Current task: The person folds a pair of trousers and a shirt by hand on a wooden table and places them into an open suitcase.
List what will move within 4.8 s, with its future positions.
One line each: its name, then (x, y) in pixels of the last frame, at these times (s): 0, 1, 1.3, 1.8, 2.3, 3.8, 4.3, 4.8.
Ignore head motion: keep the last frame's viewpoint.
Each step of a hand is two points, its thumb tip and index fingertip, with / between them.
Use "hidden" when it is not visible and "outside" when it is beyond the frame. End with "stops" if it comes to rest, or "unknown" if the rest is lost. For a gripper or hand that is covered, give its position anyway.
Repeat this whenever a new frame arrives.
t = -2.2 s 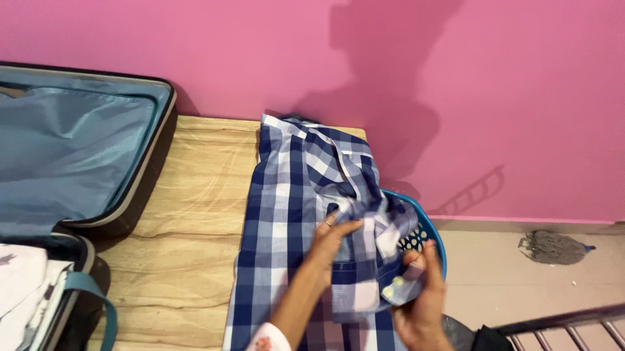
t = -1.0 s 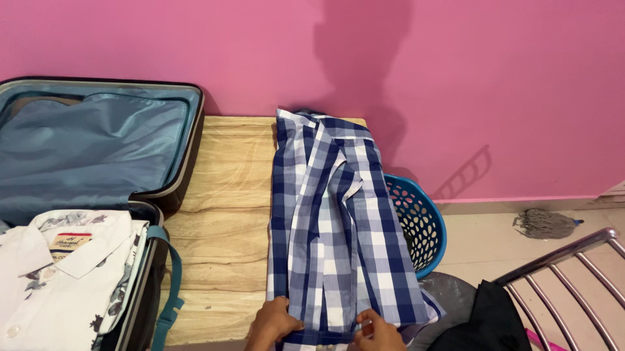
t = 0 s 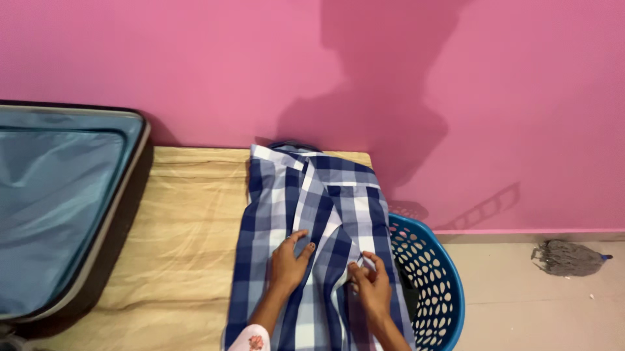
blue and white checked shirt: (317, 268) (315, 265) (321, 264) (325, 268) (305, 284) outside outside (298, 348)
left hand: (312, 246)/(307, 232) (328, 226)/(314, 199) (337, 255)/(322, 222) (325, 303)/(323, 268) (295, 331)/(300, 310) outside outside outside
right hand: (354, 268)/(361, 256) (399, 272)/(393, 276) (401, 281)/(393, 290) (420, 225)/(438, 193) (305, 331)/(313, 287) outside outside outside

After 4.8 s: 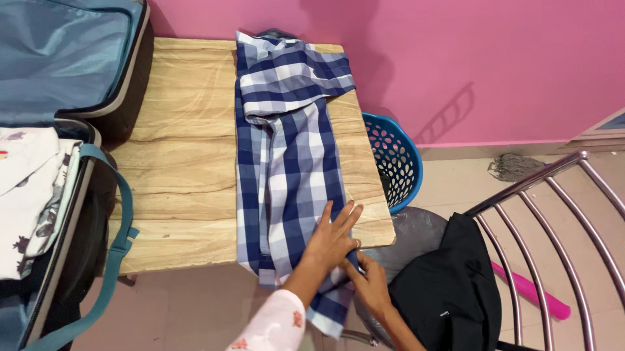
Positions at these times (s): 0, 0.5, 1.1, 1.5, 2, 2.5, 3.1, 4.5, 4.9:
blue and white checked shirt: (291, 168) (289, 169) (290, 161) (292, 168) (293, 163) (292, 161) (297, 152) (287, 125) (288, 134)
left hand: (350, 249)/(355, 242) (319, 194)/(329, 186) (332, 205)/(345, 201) (319, 202)/(334, 199) (286, 209)/(264, 189) (288, 193)/(273, 184) (288, 154)/(258, 142) (252, 121)/(249, 108) (252, 123)/(254, 113)
right hand: (342, 261)/(348, 261) (362, 279)/(369, 277) (358, 299)/(361, 275) (369, 286)/(372, 278) (379, 303)/(374, 293) (302, 205)/(305, 200) (298, 157)/(299, 152) (332, 144)/(326, 137) (299, 106)/(308, 102)

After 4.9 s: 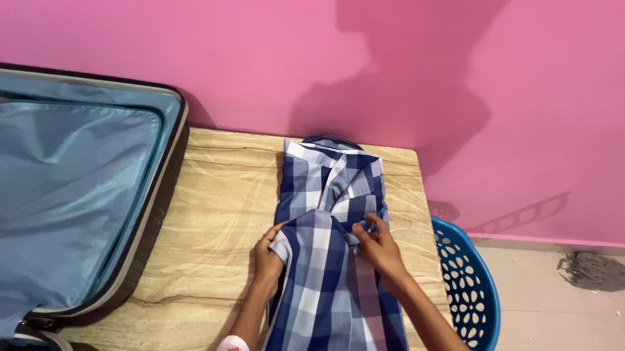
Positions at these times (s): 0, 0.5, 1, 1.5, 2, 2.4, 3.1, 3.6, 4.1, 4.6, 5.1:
blue and white checked shirt: (332, 263) (334, 256) (330, 275) (327, 317) (327, 348) (329, 348) (330, 334) (330, 325) (327, 347) (328, 349) outside
left hand: (287, 237)/(291, 222) (281, 246)/(280, 235) (268, 268)/(263, 258) (313, 349)/(296, 329) outside/(300, 346) outside outside outside/(268, 346) outside outside outside
right hand: (352, 230)/(363, 217) (374, 187)/(360, 166) (342, 330)/(352, 322) outside outside outside outside outside outside outside outside

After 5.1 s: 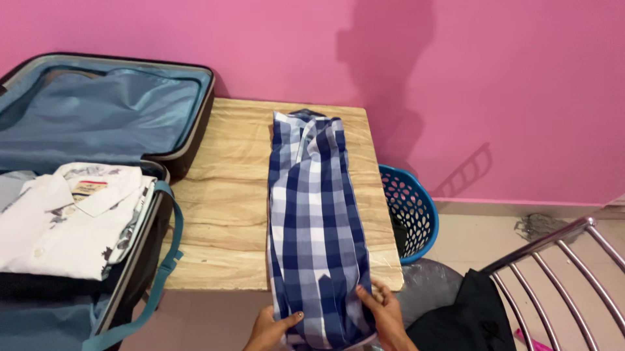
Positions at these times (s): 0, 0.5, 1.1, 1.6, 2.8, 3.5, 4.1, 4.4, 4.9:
blue and white checked shirt: (314, 224) (312, 212) (311, 194) (313, 174) (313, 201) (312, 200) (321, 186) (314, 179) (321, 174)
left hand: (301, 314)/(297, 307) (291, 234)/(293, 231) (289, 202)/(290, 205) (272, 132)/(284, 145) (280, 234)/(281, 222) (270, 234)/(265, 202) (290, 203)/(284, 197) (295, 183)/(267, 174) (287, 176)/(281, 171)
right hand: (366, 289)/(373, 278) (363, 271)/(362, 261) (351, 201)/(352, 199) (363, 141)/(358, 142) (351, 229)/(357, 219) (352, 227)/(367, 216) (384, 168)/(366, 181) (348, 181)/(348, 187) (353, 179)/(353, 177)

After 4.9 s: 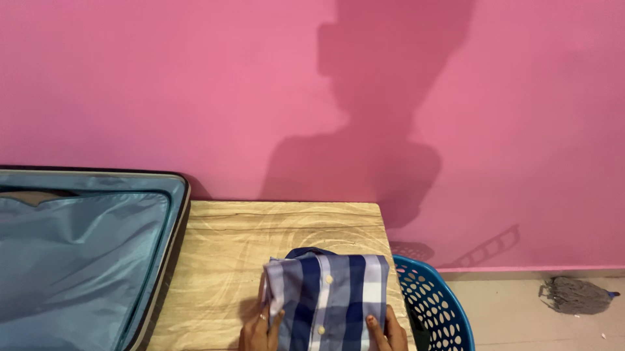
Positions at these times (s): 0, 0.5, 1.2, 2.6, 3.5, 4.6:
blue and white checked shirt: (327, 304) (318, 299) (318, 309) (316, 335) outside outside
left hand: (281, 312)/(274, 299) (276, 303)/(255, 286) (328, 336)/(324, 301) (276, 339)/(251, 317) outside outside
right hand: (371, 316)/(371, 307) (362, 320)/(371, 290) (359, 323)/(336, 296) (355, 322)/(350, 319) outside outside

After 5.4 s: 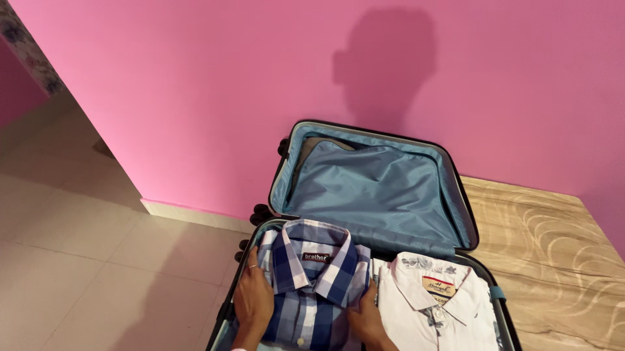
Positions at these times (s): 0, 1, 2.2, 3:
blue and white checked shirt: (311, 290) (303, 297) (286, 284) (286, 284)
left hand: (261, 272)/(251, 248) (313, 285)/(305, 251) (337, 261)/(301, 237) (438, 317)/(416, 282)
right hand: (353, 308)/(373, 277) (308, 322)/(337, 262) (348, 319)/(351, 284) outside/(445, 330)

